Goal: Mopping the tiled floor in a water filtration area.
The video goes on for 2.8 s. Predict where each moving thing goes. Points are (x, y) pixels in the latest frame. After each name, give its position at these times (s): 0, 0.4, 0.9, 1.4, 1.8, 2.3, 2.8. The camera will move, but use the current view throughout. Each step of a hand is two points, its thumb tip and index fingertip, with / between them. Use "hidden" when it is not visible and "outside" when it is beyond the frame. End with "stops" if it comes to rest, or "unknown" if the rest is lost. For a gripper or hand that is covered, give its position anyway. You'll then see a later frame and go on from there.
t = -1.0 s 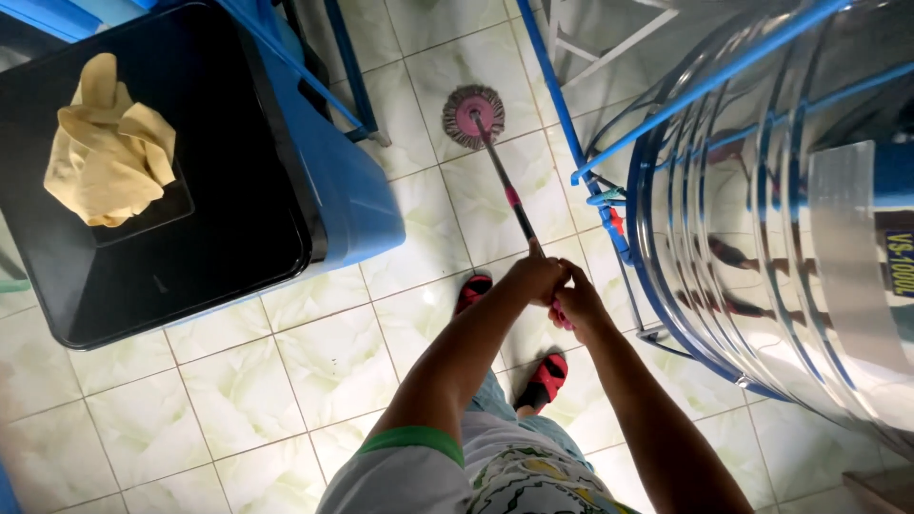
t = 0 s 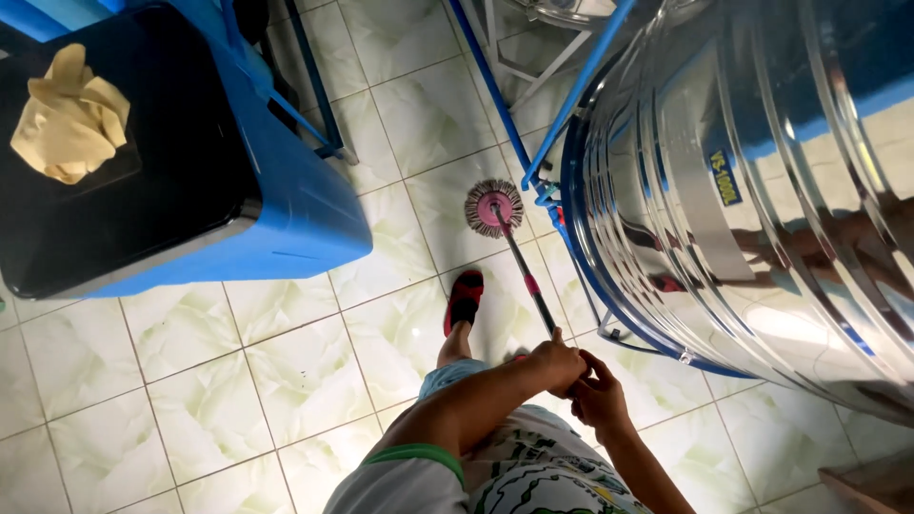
pink spin mop: (530, 280) (499, 222) (491, 245) (507, 279) (514, 284) (485, 257) (514, 357)
left hand: (569, 394)/(575, 378) (553, 311)/(559, 297) (533, 355)/(533, 336) (576, 403)/(566, 382) (569, 402)/(560, 385) (525, 358)/(529, 340) (589, 476)/(578, 452)
right hand: (572, 379)/(579, 351) (551, 300)/(548, 272) (537, 339)/(536, 305) (575, 376)/(580, 358) (570, 379)/(581, 359) (534, 353)/(537, 320) (596, 459)/(599, 432)

